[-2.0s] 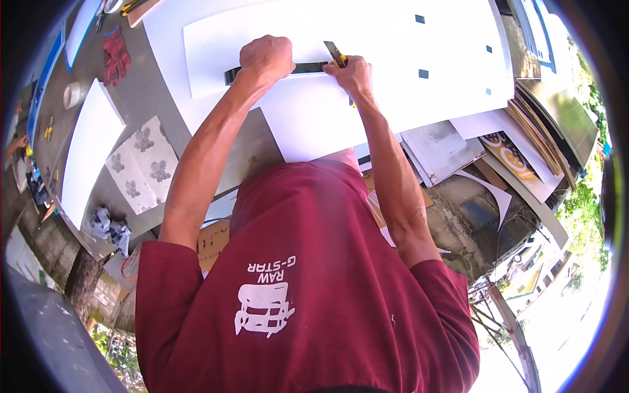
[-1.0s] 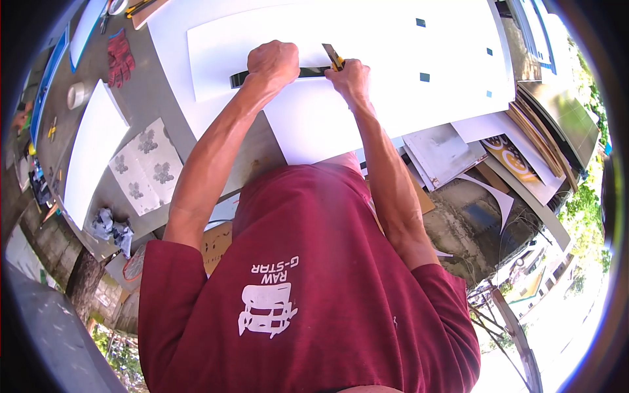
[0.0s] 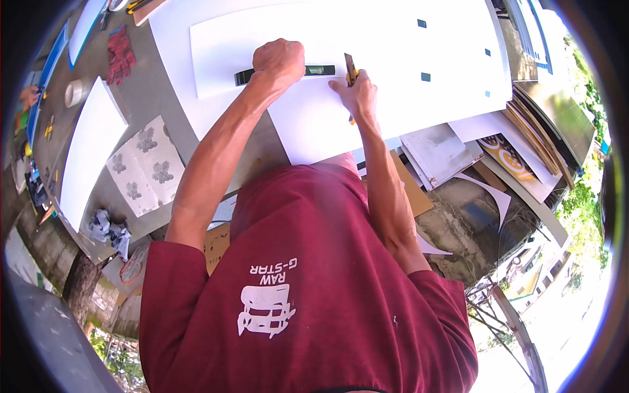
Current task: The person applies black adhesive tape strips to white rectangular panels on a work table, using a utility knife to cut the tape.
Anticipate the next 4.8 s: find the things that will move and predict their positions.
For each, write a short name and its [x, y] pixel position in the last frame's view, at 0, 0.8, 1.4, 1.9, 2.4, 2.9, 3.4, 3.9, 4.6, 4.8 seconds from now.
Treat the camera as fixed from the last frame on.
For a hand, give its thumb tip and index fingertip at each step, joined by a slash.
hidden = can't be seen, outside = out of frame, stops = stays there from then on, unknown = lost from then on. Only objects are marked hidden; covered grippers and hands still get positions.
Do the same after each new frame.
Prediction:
black tape roll: [247, 76] [248, 75] [256, 75] [279, 36] [251, 16] [254, 10] stops
yellow and black utility knife: [352, 83] [335, 93] [343, 70] [354, 51] [351, 21] [341, 10] [342, 8] [342, 8] [346, 29] [342, 40]
left hand: [294, 65]/[289, 69] [295, 64]/[289, 65] [281, 65]/[273, 64] [302, 29]/[293, 26] [299, 7]/[292, 11] outside/[293, 0] stops
right hand: [333, 81]/[351, 81] [322, 86]/[334, 87] [322, 67]/[338, 76] [330, 27]/[329, 29] [330, 11]/[334, 18] [327, 8]/[334, 12] [329, 8]/[335, 12] [326, 11]/[343, 15] [335, 17]/[344, 25] [327, 16]/[335, 29]

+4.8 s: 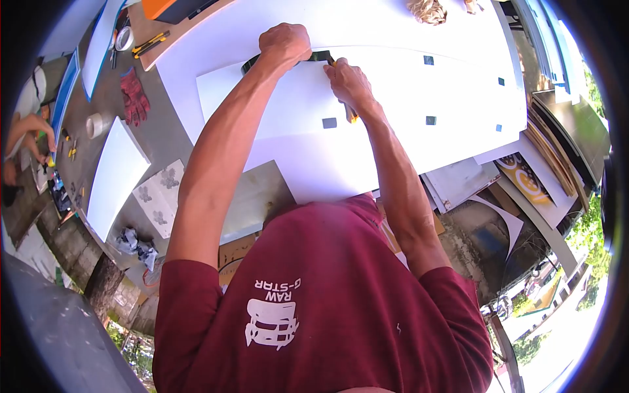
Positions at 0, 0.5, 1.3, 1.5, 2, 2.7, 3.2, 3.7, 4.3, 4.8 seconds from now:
black tape roll: [252, 64] [253, 64] [219, 122] [204, 153] [195, 186] [195, 202] [198, 185] [189, 179] [175, 144] [169, 139]
yellow and black utility knife: [343, 90] [336, 94] [333, 51] [304, 77] [271, 150] [225, 182] [230, 178] [235, 158] [234, 109] [231, 102]
left hand: [297, 50]/[292, 52] [295, 48]/[292, 52] [216, 90]/[223, 96] [171, 140]/[184, 136] [171, 173]/[181, 166] [199, 192]/[205, 181] [200, 180]/[204, 171] [199, 166]/[202, 159] [189, 128]/[190, 128] [193, 112]/[191, 113]
right hand: [326, 66]/[336, 77] [318, 65]/[327, 76] [315, 57]/[334, 69] [290, 81]/[304, 77] [260, 150]/[251, 126] [203, 180]/[211, 172] [208, 169]/[216, 164] [215, 156]/[222, 153] [214, 114]/[232, 97] [217, 109]/[233, 93]

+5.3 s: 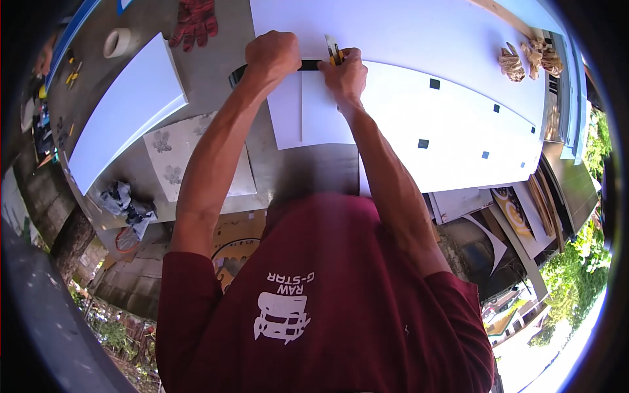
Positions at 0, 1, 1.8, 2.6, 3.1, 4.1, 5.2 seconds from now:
black tape roll: [241, 75] [242, 77] [242, 80] [243, 78] [239, 120] [277, 159] [248, 152]
yellow and black utility knife: [337, 59] [332, 65] [323, 106] [312, 120] [325, 76] [345, 154] [331, 138]
left hand: [289, 57]/[285, 59] [289, 62]/[288, 56] [289, 67]/[285, 59] [292, 62]/[286, 55] [268, 93]/[260, 91] [296, 143]/[292, 133] [294, 140]/[286, 136]
right hand: [320, 65]/[342, 57] [310, 76]/[341, 62] [313, 88]/[320, 90] [308, 103]/[314, 101] [303, 79]/[322, 88] [322, 141]/[325, 142] [319, 141]/[327, 139]

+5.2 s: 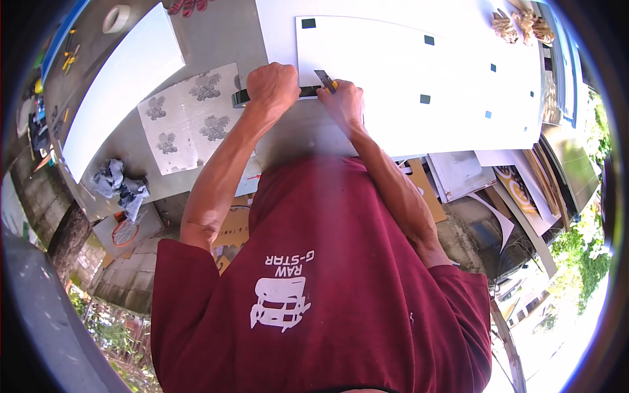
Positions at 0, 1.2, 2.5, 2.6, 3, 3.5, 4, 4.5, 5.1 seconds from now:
black tape roll: [246, 97] [244, 98] [241, 97] [241, 96] [245, 63] [244, 42] stops
yellow and black utility knife: [332, 87] [331, 131] [341, 97] [336, 87] [334, 84] [341, 121] [336, 123] stops
left hand: [294, 89]/[285, 86] [296, 92]/[286, 87] [292, 91]/[286, 88] [292, 92]/[286, 89] [264, 66]/[255, 59] [273, 61]/[264, 38] [308, 94]/[286, 47] [342, 86]/[331, 74] [411, 111]/[388, 100]
right hand: [320, 91]/[328, 92] [318, 109]/[326, 116] [324, 94]/[340, 102] [318, 90]/[336, 94] [316, 91]/[333, 92] [314, 131]/[311, 118] [359, 100]/[362, 80] [522, 120]/[527, 121] [529, 128]/[523, 132]

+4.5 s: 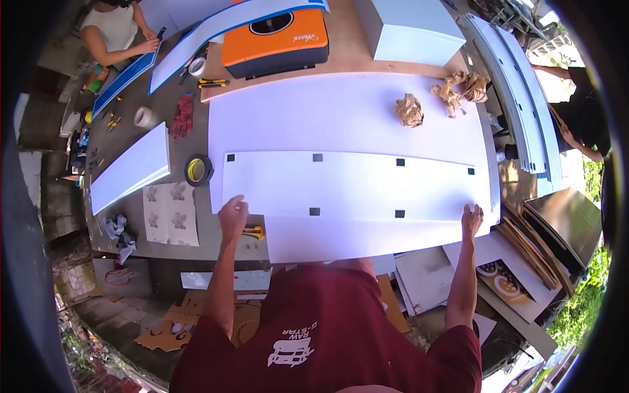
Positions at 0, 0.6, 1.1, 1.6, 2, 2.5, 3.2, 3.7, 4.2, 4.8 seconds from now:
long white panel: [358, 186] [351, 189] [362, 207] [469, 178] [512, 132] [523, 111] [514, 106] [511, 99] stops
left hand: [244, 204]/[241, 195] [294, 222]/[285, 214] [312, 228]/[308, 218] [478, 192]/[475, 175] [514, 110]/[512, 104] [514, 70]/[511, 69] [510, 66]/[505, 63] [520, 92]/[517, 85] [553, 146]/[546, 144] [550, 137]/[547, 137]
right hand: [466, 206]/[475, 204] [473, 210]/[469, 218] [490, 243]/[484, 241] [518, 247]/[516, 248] [531, 235]/[531, 231] [540, 189]/[540, 189] [541, 168]/[540, 168] [552, 179]/[548, 184] [553, 187]/[549, 189] [562, 175]/[557, 173]

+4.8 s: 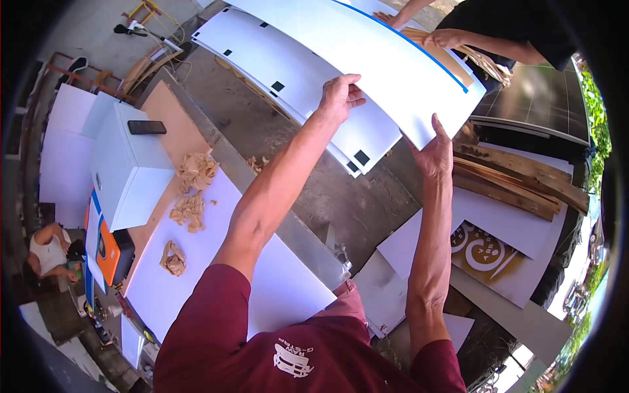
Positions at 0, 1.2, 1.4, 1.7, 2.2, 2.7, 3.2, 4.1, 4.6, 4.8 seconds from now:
black tape roll: [149, 336] [149, 336] [149, 336] [149, 336] [149, 336] [149, 336] [146, 342] [166, 352] [203, 349] [213, 338]
yellow and black utility knife: [185, 358] [185, 358] [185, 358] [185, 358] [185, 358] [185, 358] [185, 358] [173, 355] [218, 342] [249, 328]
long white panel: [369, 79] [247, 235] [242, 273] [234, 271] [234, 263] [228, 272] stops
left hand: [358, 76]/[359, 78] [210, 323]/[209, 305] [199, 342]/[197, 330] [197, 340]/[197, 329] [190, 344]/[198, 344] [159, 345]/[149, 344] [153, 350]/[147, 348] [171, 365]/[164, 357] [198, 348]/[198, 338] [209, 335]/[214, 328]
right hand: [433, 117]/[427, 115] [398, 289]/[404, 273] [326, 310]/[334, 296] [285, 287]/[293, 274] [271, 282]/[287, 262] [229, 312]/[229, 303] [182, 365]/[177, 360] [167, 358]/[167, 351] [206, 344]/[212, 341] [233, 328]/[240, 325]

